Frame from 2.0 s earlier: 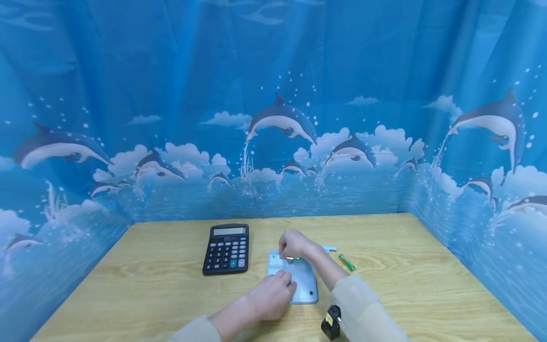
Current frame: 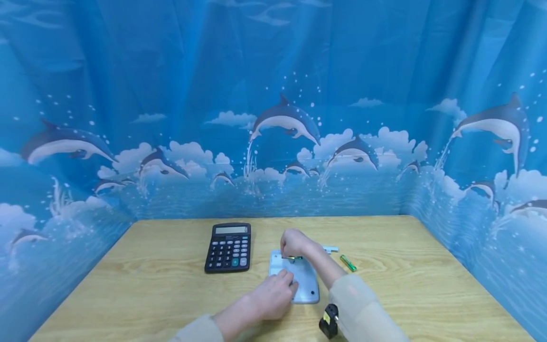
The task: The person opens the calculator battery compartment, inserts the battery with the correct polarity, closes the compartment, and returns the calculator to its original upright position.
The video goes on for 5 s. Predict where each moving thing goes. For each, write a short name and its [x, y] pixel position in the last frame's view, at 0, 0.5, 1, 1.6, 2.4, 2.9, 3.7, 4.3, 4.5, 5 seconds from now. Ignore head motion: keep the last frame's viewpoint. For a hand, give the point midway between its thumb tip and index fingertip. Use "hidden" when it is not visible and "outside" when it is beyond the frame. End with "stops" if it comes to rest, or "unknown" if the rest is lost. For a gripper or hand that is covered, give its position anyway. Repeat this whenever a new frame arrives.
right hand: [282, 257] [282, 257] [283, 257] [286, 257] [298, 248] [318, 248] [330, 249] [325, 252] stops

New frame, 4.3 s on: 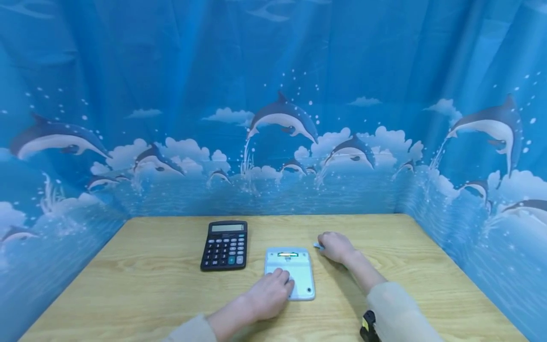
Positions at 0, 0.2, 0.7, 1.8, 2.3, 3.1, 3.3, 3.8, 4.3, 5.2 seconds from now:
light blue battery cover: [320, 246] [318, 246] [318, 246] [290, 253] [287, 254] stops
right hand: [322, 250] [321, 248] [320, 248] [287, 252] stops

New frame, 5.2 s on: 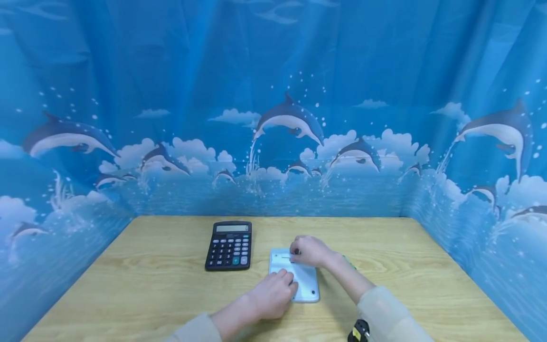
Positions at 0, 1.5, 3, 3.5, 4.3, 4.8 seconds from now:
left hand: [292, 294] [292, 293] [269, 256] [270, 255] [269, 259] [271, 252]
right hand: [290, 257] [290, 259] [305, 261] [305, 262] [302, 263] [300, 260]

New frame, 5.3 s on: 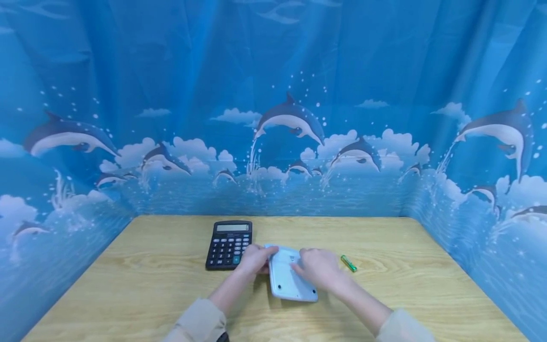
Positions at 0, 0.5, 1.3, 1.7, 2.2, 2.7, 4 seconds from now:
light blue calculator: [291, 274] [290, 273] [295, 267] [292, 254] [300, 255] [303, 238] [333, 221]
left hand: [273, 252] [272, 251] [278, 247] [282, 244] [287, 261] [294, 263] [318, 237]
right hand: [296, 265] [274, 287] [287, 274] [298, 262] [311, 253] [322, 241] [351, 232]

